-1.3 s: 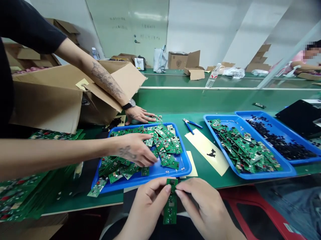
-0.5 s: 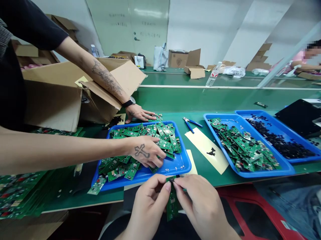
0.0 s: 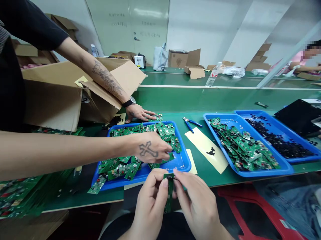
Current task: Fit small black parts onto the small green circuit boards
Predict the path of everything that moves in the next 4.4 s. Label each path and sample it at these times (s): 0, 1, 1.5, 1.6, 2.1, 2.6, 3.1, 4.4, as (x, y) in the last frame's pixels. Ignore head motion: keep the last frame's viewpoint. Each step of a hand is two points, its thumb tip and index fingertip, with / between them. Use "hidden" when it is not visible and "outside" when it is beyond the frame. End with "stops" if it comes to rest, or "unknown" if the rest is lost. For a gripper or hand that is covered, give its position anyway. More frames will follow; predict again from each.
small green circuit board: (169, 193) (171, 196) (174, 200) (176, 200) (177, 205) (180, 205) (180, 204) (173, 192)
thin black flexible strip: (171, 177) (180, 192) (195, 184) (202, 180) (190, 223) (188, 211) (186, 206) (181, 182)
left hand: (168, 178)/(174, 186) (171, 196)/(173, 204) (169, 203)/(177, 188) (169, 201)/(177, 191) (166, 209)/(179, 203) (167, 206)/(178, 198) (173, 203)/(174, 196) (171, 188)/(179, 179)
right hand: (180, 184)/(174, 174) (202, 201)/(193, 189) outside/(272, 165) (239, 168)/(227, 167) (239, 177)/(232, 184) (191, 216)/(184, 206) (189, 211)/(188, 211) (185, 189)/(180, 191)

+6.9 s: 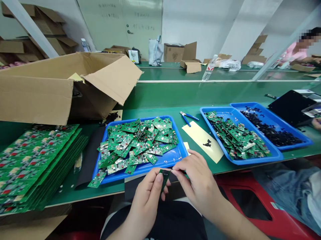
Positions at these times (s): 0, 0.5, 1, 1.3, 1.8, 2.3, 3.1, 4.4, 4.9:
small green circuit board: (164, 181) (166, 183) (172, 180) (170, 180) (170, 183) (169, 183) (170, 185) hidden (174, 186)
thin black flexible strip: hidden hidden (191, 172) (172, 183) (174, 188) (175, 188) (175, 185) hidden (205, 161)
left hand: (163, 174)/(170, 184) (168, 180)/(172, 194) (165, 183)/(174, 172) (162, 185)/(169, 176) (159, 187)/(171, 179) (161, 186)/(171, 179) (163, 186)/(171, 174) (172, 192)/(180, 174) (166, 183)/(175, 173)

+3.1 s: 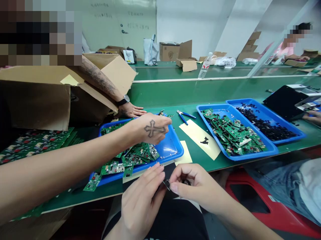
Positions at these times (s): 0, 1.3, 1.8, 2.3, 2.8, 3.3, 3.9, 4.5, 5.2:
small green circuit board: (166, 185) hidden (171, 185) (172, 186) (169, 185) (179, 180) (240, 125) hidden hidden
small green circuit board: hidden hidden hidden hidden hidden hidden (174, 149) (169, 153) (160, 166)
thin black flexible strip: (172, 185) hidden (201, 159) (196, 189) hidden hidden hidden hidden (182, 170)
left hand: (160, 186)/(167, 174) (168, 192)/(176, 173) (163, 182)/(171, 172) (163, 180)/(165, 171) (157, 172)/(163, 172) (167, 169)/(171, 167) (171, 154)/(173, 149) (151, 149)/(154, 151) (153, 163)/(152, 152)
right hand: (169, 189)/(172, 189) (174, 181)/(175, 192) (192, 158)/(189, 164) (186, 188)/(192, 183) unknown

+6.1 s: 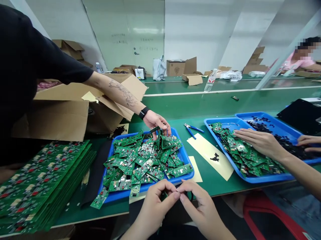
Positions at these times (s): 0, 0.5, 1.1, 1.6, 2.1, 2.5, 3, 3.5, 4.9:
small green circuit board: (166, 195) (162, 204) (172, 210) (167, 212) (167, 205) (169, 205) (169, 204) (168, 201) (166, 196)
thin black flexible strip: (188, 195) (190, 196) (184, 194) (183, 192) (182, 194) (182, 194) (182, 193) (181, 193) hidden
left hand: (179, 193)/(177, 199) (177, 202)/(172, 209) (172, 217)/(181, 197) (175, 205)/(170, 190) (174, 194)/(170, 176) (173, 195)/(171, 175) (171, 190)/(172, 177) (168, 188)/(170, 181) (173, 190)/(173, 195)
right hand: (182, 194)/(178, 196) (201, 187)/(194, 174) (189, 193)/(185, 196) (187, 194)/(182, 184) (178, 194)/(174, 200) (176, 192)/(173, 196) (177, 189)/(173, 192) (177, 189)/(171, 190) (178, 188)/(173, 196)

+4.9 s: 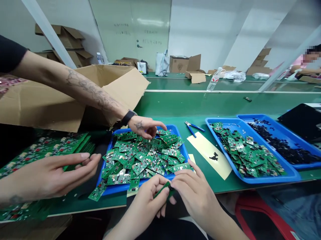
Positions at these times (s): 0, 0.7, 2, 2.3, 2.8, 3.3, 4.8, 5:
small green circuit board: (165, 191) (165, 194) (166, 195) (165, 197) (166, 196) (165, 197) (170, 196) (175, 200)
thin black flexible strip: hidden (177, 198) (174, 198) (170, 197) (171, 204) (168, 193) hidden (180, 192)
left hand: (172, 186)/(172, 191) (164, 196)/(178, 184) (161, 197)/(165, 185) (156, 194)/(163, 191) (156, 197)/(166, 195) (158, 198)/(166, 189) (171, 192)/(177, 210) (172, 202)/(183, 195)
right hand: (178, 184)/(172, 192) (216, 171)/(200, 170) (184, 197)/(176, 186) (172, 200)/(173, 208) (172, 202)/(179, 216) (167, 199)/(171, 205) (181, 188)/(171, 187) (213, 206)/(197, 156)

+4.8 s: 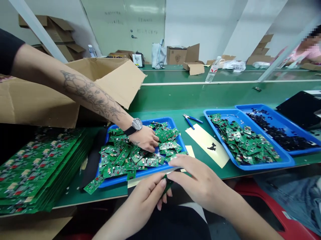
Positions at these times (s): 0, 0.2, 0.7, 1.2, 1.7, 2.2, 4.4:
small green circuit board: (167, 185) (173, 188) (171, 184) (167, 182) (167, 181) (164, 176) (168, 185)
thin black flexible strip: hidden (177, 181) (175, 177) (170, 185) (169, 179) (170, 176) (182, 193)
left hand: (168, 181)/(174, 196) (170, 190)/(180, 183) (164, 186)/(173, 177) (160, 181)/(164, 177) (161, 183)/(168, 172) (163, 184)/(171, 165) (163, 175)/(167, 176)
right hand: (177, 176)/(168, 177) (207, 190)/(192, 145) (180, 167)/(177, 173) (170, 185)/(169, 184) (171, 184)/(170, 186) (169, 177)/(168, 183) (176, 191)/(180, 188)

